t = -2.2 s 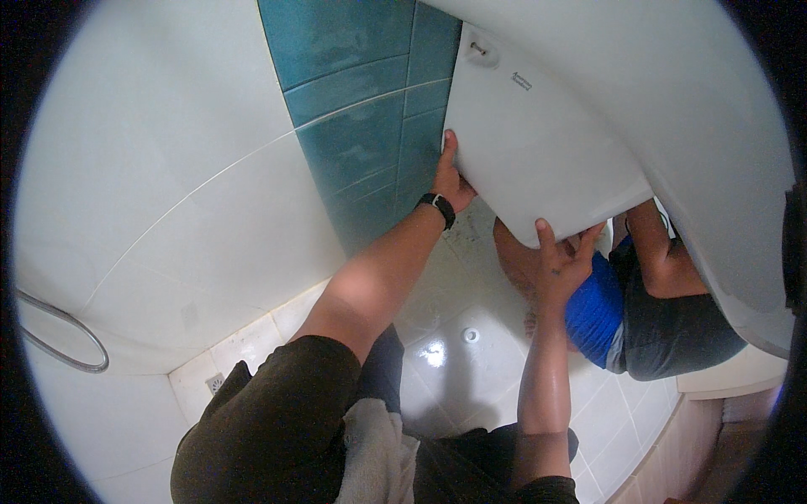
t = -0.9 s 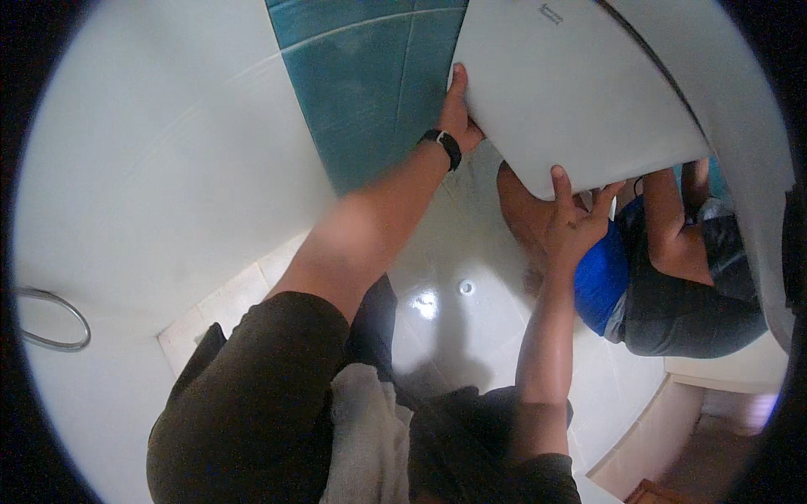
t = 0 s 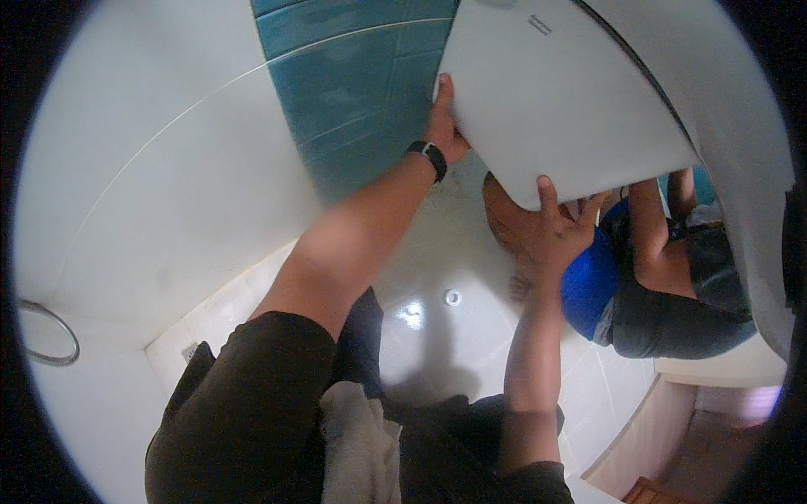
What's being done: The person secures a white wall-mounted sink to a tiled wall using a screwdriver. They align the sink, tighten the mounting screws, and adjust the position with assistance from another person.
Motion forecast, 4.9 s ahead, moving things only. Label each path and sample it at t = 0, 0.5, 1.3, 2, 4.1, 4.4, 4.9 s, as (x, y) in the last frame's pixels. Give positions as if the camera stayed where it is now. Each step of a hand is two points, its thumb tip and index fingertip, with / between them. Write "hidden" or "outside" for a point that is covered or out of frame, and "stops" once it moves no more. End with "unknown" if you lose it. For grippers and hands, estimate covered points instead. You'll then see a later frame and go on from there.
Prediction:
white ceramic sink half-pedestal: (552, 103) (549, 103) (538, 113) (525, 109) (564, 117) (566, 111) (560, 118)
yellow and black screwdriver: hidden hidden hidden (622, 230) (613, 124) (609, 110) (605, 115)
left hand: (439, 75)/(473, 84) (439, 78)/(473, 85) (427, 62)/(460, 75) (419, 66)/(455, 73) (460, 85)/(490, 93) stops
right hand: (542, 181)/(599, 177) (539, 180)/(600, 181) (522, 168)/(599, 179) (522, 165)/(592, 176) (623, 176)/(646, 127) (620, 162)/(637, 110) (621, 168)/(637, 131)

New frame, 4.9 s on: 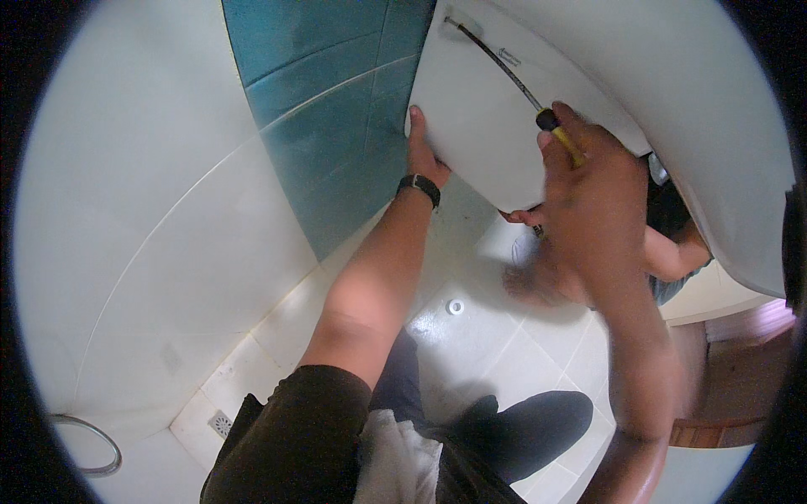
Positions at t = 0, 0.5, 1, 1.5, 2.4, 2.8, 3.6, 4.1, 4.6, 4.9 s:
white ceramic sink half-pedestal: (502, 116) (505, 118) (499, 116) (495, 116) (500, 120) (502, 120) (503, 120) (503, 123) (439, 119) (441, 119)
yellow and black screwdriver: (536, 106) (538, 99) (535, 91) (525, 93) (529, 100) (535, 94) (535, 103) (537, 106) (509, 111) (491, 115)
left hand: (411, 107)/(440, 108) (409, 106)/(439, 106) (408, 106)/(436, 107) (406, 105)/(434, 106) (407, 109)/(437, 107) (409, 108)/(437, 107) (408, 107)/(439, 106) (414, 108)/(439, 107) (407, 95)/(430, 103) (402, 109)/(420, 120)
right hand: (548, 150)/(557, 117) (560, 149)/(566, 113) (564, 141)/(564, 101) (550, 143)/(556, 105) (554, 150)/(561, 118) (567, 146)/(576, 109) (555, 160)/(563, 137) (564, 129)/(564, 121) (516, 133)/(527, 102) (517, 145)/(524, 116)

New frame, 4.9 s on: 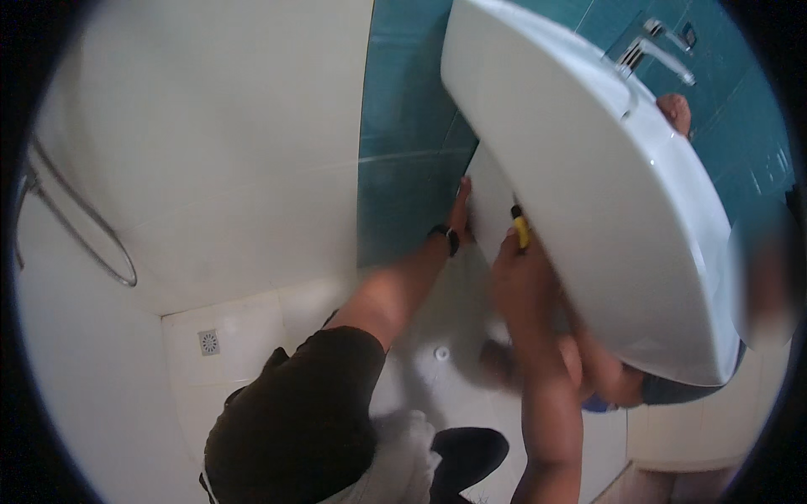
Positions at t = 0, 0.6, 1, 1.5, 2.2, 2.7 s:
white ceramic sink half-pedestal: (492, 199) (529, 226) (528, 227) (531, 223) (537, 228) (532, 240)
yellow and black screwdriver: (516, 209) (534, 209) (531, 215) (537, 218) (545, 215) (543, 226)
metal mounting screw: (502, 135) (503, 133) (507, 139) (509, 136) (510, 134) (516, 155)
left hand: (462, 180)/(477, 193) (478, 180)/(488, 204) (476, 180)/(490, 204) (476, 176)/(484, 201) (483, 180)/(471, 205) (483, 193)/(478, 217)
right hand: (509, 235)/(526, 217) (536, 244)/(544, 228) (529, 255)/(540, 248) (542, 246)/(544, 248) (553, 256)/(548, 255) (544, 262)/(556, 252)

